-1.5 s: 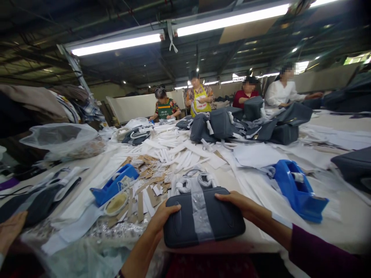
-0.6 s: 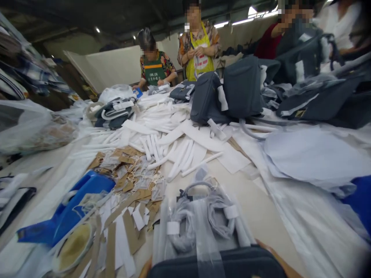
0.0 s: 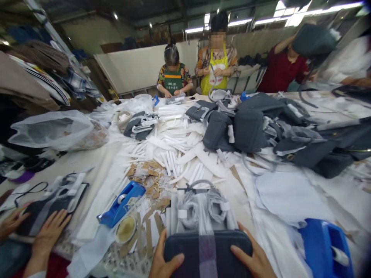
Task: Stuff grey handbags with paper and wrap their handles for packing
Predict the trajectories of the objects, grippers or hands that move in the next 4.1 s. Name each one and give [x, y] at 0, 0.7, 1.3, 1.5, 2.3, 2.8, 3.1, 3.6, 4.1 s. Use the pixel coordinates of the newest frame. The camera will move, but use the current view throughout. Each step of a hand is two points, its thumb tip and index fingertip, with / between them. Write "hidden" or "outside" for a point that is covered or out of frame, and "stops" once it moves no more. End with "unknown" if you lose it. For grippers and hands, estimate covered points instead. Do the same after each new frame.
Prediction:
grey handbag with taped band: [208, 253] [177, 178] [170, 128] [169, 130] [171, 128] stops
left hand: [180, 250]/[167, 229] [158, 176]/[153, 168] [163, 123]/[163, 124] [162, 125]/[160, 126] [189, 202]/[196, 190] [191, 254]/[205, 235] [188, 213]/[191, 198] [185, 172]/[184, 162] [186, 162]/[188, 151]

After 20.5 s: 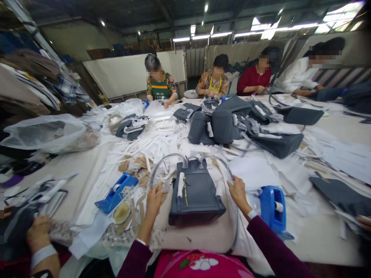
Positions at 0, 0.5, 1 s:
left hand: [163, 190]/[160, 187] [183, 187]/[181, 186] [184, 192]/[180, 193]
right hand: [228, 183]/[230, 179] [209, 186]/[210, 177] [211, 192]/[213, 191]

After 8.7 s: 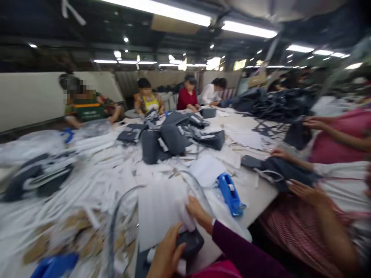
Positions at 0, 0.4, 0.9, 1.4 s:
white foam wrapping sheet: [162, 212] [165, 212] [163, 223] [164, 224]
left hand: [182, 248]/[183, 227] [159, 274]/[164, 258] [129, 254]/[137, 249] [144, 229]/[146, 215]
right hand: [180, 200]/[178, 197] [183, 211]/[179, 202] [182, 218]/[175, 212] [183, 221]/[177, 213]

